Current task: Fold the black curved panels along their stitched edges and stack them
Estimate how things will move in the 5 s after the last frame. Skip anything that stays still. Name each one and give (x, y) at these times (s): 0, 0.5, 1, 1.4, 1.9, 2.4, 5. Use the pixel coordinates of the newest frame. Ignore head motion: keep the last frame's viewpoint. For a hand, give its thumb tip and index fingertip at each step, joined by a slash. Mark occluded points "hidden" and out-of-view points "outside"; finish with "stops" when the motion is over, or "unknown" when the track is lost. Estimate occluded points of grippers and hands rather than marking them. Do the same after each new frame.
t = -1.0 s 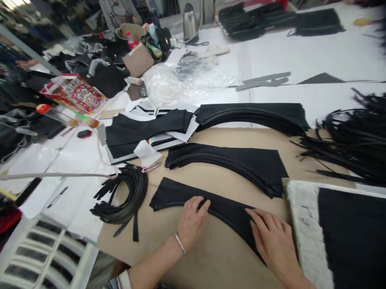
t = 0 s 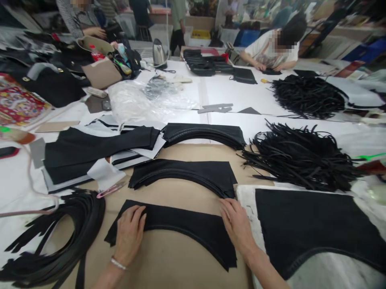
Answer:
black curved stitched panel: (184, 170) (184, 170) (184, 170) (182, 164) (184, 146) (179, 175) (169, 221)
left hand: (143, 215)/(144, 208) (178, 194)/(186, 190) (194, 183)/(200, 176) (195, 184)/(201, 176) (198, 178)/(200, 171) (160, 162)/(166, 158) (119, 233)/(114, 236)
right hand: (221, 208)/(217, 200) (204, 177)/(203, 176) (204, 174)/(205, 177) (204, 173)/(205, 174) (207, 150)/(208, 152) (216, 205)/(211, 210) (226, 235)/(231, 227)

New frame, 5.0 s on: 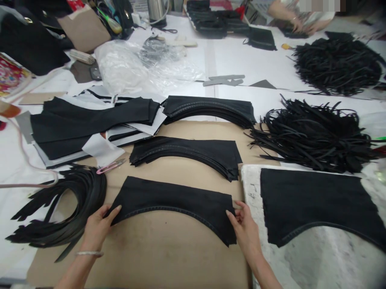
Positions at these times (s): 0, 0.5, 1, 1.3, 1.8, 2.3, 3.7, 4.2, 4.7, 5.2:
black curved stitched panel: (186, 148) (186, 148) (186, 148) (186, 148) (186, 148) (186, 148) (186, 148) (186, 148) (192, 138) (191, 151)
left hand: (126, 206)/(121, 208) (120, 205)/(117, 212) (119, 205)/(117, 211) (122, 205)/(117, 207) (152, 205)/(159, 195) (157, 207)/(166, 198) (170, 201)/(177, 196) (207, 164)/(214, 158) (214, 161)/(216, 156) (165, 137)/(170, 134)

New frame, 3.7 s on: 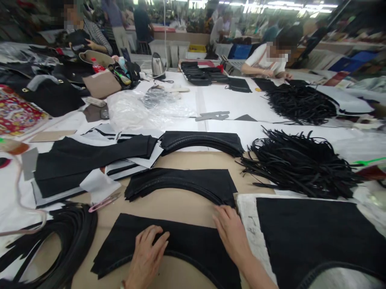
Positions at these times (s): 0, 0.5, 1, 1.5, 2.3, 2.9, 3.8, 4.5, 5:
black curved stitched panel: (181, 178) (181, 178) (183, 173) (183, 186) (147, 258) (152, 269) (167, 248) (166, 247) (175, 244)
left hand: (161, 243)/(169, 236) (199, 197)/(206, 190) (206, 193)/(208, 188) (159, 171)/(164, 168) (93, 236)/(108, 217) (101, 270)/(100, 257) (109, 267)/(101, 263) (104, 268)/(95, 269) (101, 263)/(96, 271)
right hand: (216, 217)/(213, 209) (212, 189)/(209, 191) (210, 169)/(212, 172) (212, 210)/(204, 213) outside outside (234, 271)/(235, 261) (233, 270)/(236, 258) unknown

